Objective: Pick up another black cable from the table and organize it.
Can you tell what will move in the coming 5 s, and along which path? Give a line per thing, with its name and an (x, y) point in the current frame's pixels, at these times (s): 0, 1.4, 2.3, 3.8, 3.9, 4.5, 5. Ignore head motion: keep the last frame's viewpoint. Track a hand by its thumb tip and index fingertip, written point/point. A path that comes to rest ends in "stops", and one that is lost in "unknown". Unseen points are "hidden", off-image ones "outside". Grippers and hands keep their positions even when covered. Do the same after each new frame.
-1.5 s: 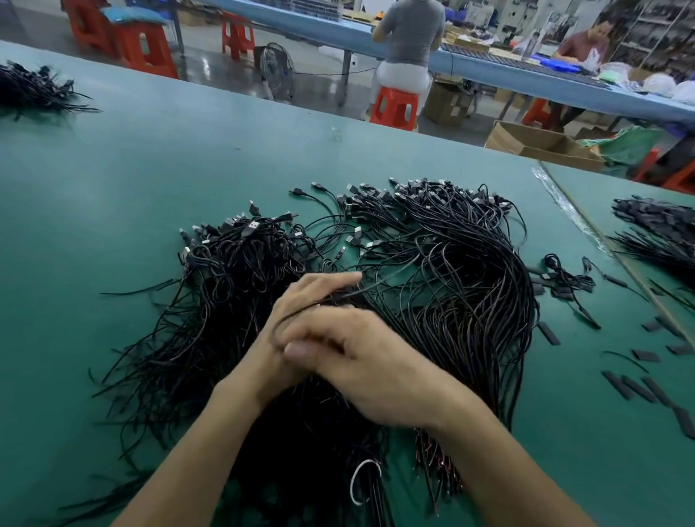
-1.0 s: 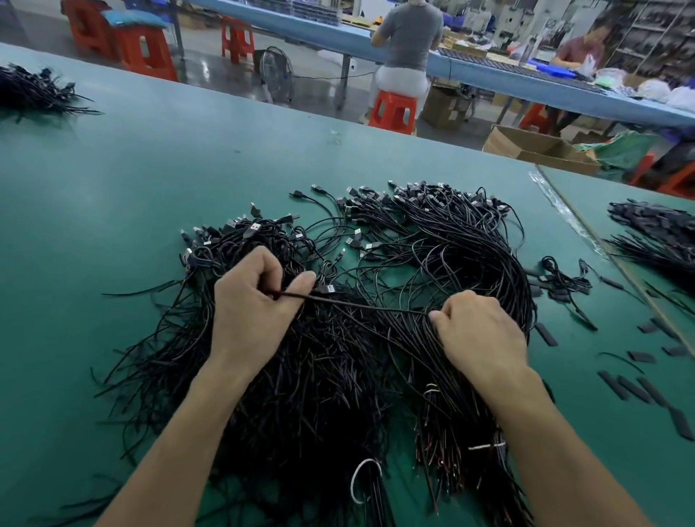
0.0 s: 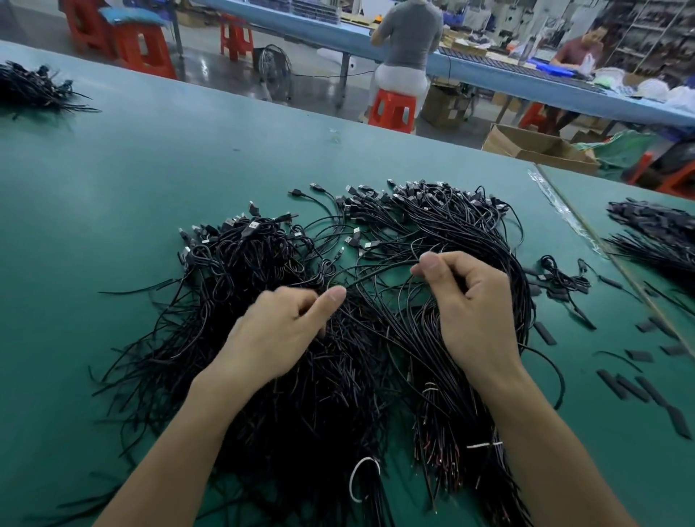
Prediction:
black USB cable: (369, 274) (324, 356) (306, 320) (355, 366) (353, 361) (340, 328) (319, 326)
left hand: (341, 286)/(316, 333) (347, 259)/(325, 325) (288, 234)/(317, 263) (374, 293)/(413, 346) (374, 291)/(402, 349) (349, 277)/(352, 336) (315, 265)/(326, 305)
right hand: (424, 254)/(411, 271) (355, 289)/(358, 328) (325, 334)/(328, 363) (359, 312)/(372, 317) (364, 310)/(376, 316) (375, 292)/(362, 307) (329, 356)/(333, 358)

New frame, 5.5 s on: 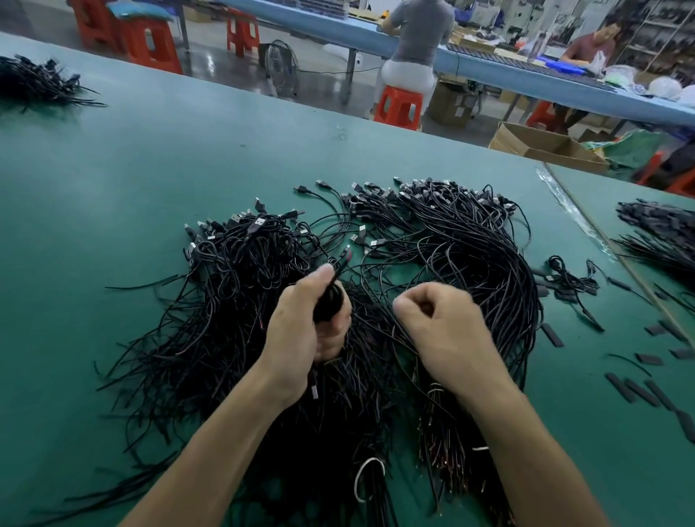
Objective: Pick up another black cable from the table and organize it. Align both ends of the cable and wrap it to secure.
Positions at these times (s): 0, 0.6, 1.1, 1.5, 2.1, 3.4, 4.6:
black USB cable: (329, 304) (350, 311) (340, 299) (335, 299) (343, 346) (382, 310) (383, 303)
left hand: (332, 268)/(337, 329) (329, 262)/(393, 271) (311, 257)/(379, 277) (310, 253)/(373, 280) (363, 273)/(342, 349) (385, 312)/(390, 291) (401, 319)/(367, 309)
right hand: (394, 294)/(391, 310) (368, 310)/(356, 314) (358, 304)/(355, 302) (345, 325)/(340, 330) (360, 335)/(356, 340) (394, 291)/(391, 289) (398, 291)/(392, 299)

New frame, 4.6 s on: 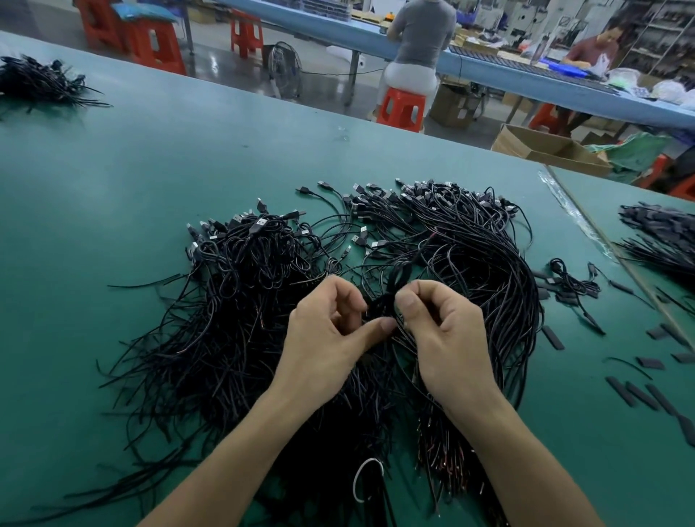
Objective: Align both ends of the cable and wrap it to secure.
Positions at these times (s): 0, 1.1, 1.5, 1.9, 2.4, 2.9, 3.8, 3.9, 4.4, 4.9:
black USB cable: (382, 304) (363, 309) (374, 311) (276, 245) (258, 242) hidden hidden hidden hidden hidden
black USB cable: hidden hidden hidden hidden (418, 292) (384, 290) (361, 300) (351, 325) (382, 274) (352, 338)
left hand: (400, 320)/(367, 310) (343, 266)/(394, 290) (385, 337)/(397, 300) (295, 261)/(271, 254) (257, 246)/(247, 240) (357, 305)/(365, 281) (356, 294)/(314, 329) (361, 309)/(325, 328) (359, 288)/(321, 320) (401, 280)/(389, 349)
right hand: (397, 292)/(392, 301) (369, 320)/(365, 329) (370, 321)/(364, 344) (416, 310)/(420, 286) (421, 282)/(419, 306) (273, 337)/(321, 365) (420, 326)/(426, 259) (378, 338)/(363, 262) (423, 268)/(416, 287) (355, 312)/(350, 338)

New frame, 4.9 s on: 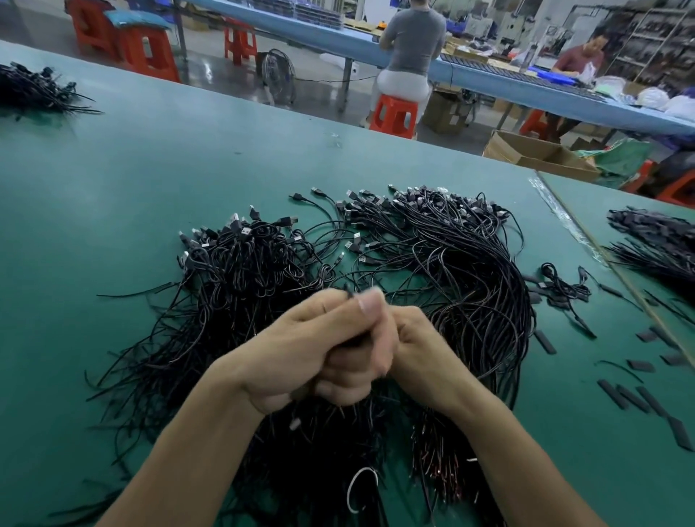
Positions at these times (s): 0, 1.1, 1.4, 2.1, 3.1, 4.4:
black USB cable: (342, 348) (304, 356) (330, 321) (311, 347) (325, 384) (321, 322)
left hand: (390, 290)/(379, 359) (348, 275)/(337, 336) (320, 258)/(361, 253) (343, 258)/(351, 325) (385, 321)/(340, 371) (313, 260)/(327, 307)
right hand: (347, 320)/(342, 347) (354, 285)/(359, 341) (338, 343)/(344, 364) (353, 300)/(348, 325) (371, 330)/(379, 336) (330, 377)/(336, 347)

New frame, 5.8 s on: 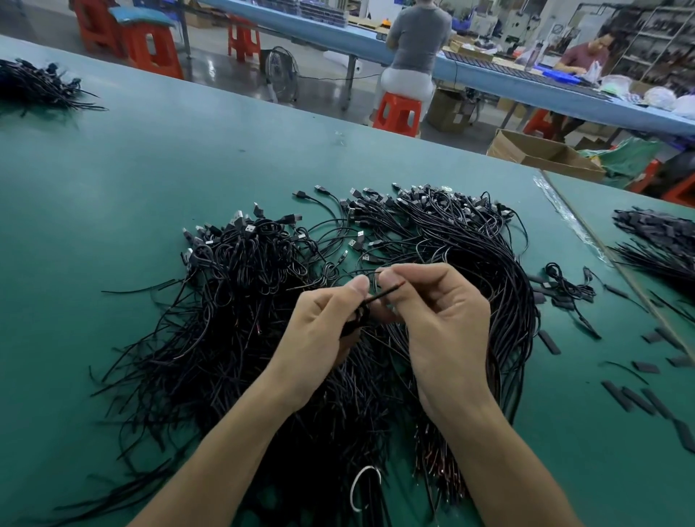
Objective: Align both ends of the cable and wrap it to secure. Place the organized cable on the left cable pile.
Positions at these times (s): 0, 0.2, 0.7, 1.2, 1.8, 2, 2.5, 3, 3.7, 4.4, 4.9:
black USB cable: (358, 317) (367, 319) (339, 298) (331, 373) (354, 366) (358, 359) (376, 298) (371, 295) (368, 307) (390, 294) (374, 302)
left hand: (366, 277)/(392, 321) (371, 286)/(391, 282) (319, 248)/(378, 275) (367, 293)/(345, 347) (410, 404)/(388, 377) (396, 392)/(388, 369) (401, 313)/(392, 328) (335, 277)/(370, 245) (355, 293)/(375, 292) (380, 297)/(378, 343) (385, 333)/(395, 292)
right hand: (384, 275)/(388, 272) (389, 274)/(394, 271) (354, 331)/(336, 335) (352, 337)/(350, 338) (352, 344)/(349, 344) (354, 333)/(353, 341) (385, 299)/(380, 302) (378, 307)/(371, 320) (371, 316)/(367, 327) (396, 294)/(390, 301) (371, 313)/(361, 327)

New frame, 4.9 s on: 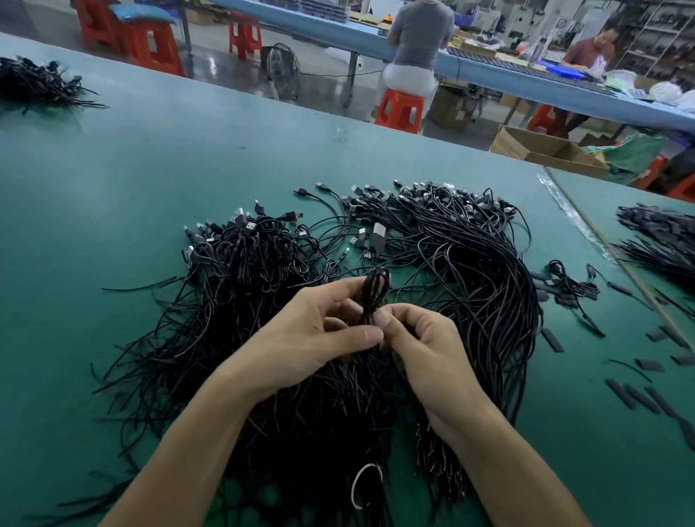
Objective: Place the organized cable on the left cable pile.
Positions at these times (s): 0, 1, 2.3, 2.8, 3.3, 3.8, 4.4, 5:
black USB cable: (375, 299) (242, 256) hidden hidden hidden hidden hidden hidden
black USB cable: hidden (443, 294) (355, 305) (373, 281) (339, 323) (360, 329) (320, 322) (323, 331)
left hand: (386, 330)/(396, 289) (275, 268)/(253, 242) (341, 274)/(310, 313) (355, 290)/(328, 318) (345, 244)/(350, 304) (371, 284)/(369, 355) (315, 248)/(356, 254) (354, 267)/(334, 340)
right hand: (372, 310)/(362, 324) (448, 287)/(449, 285) (414, 302)/(386, 269) (407, 265)/(403, 285) (338, 321)/(343, 354) (365, 296)/(365, 317) (341, 341)/(366, 376) (354, 291)/(348, 313)

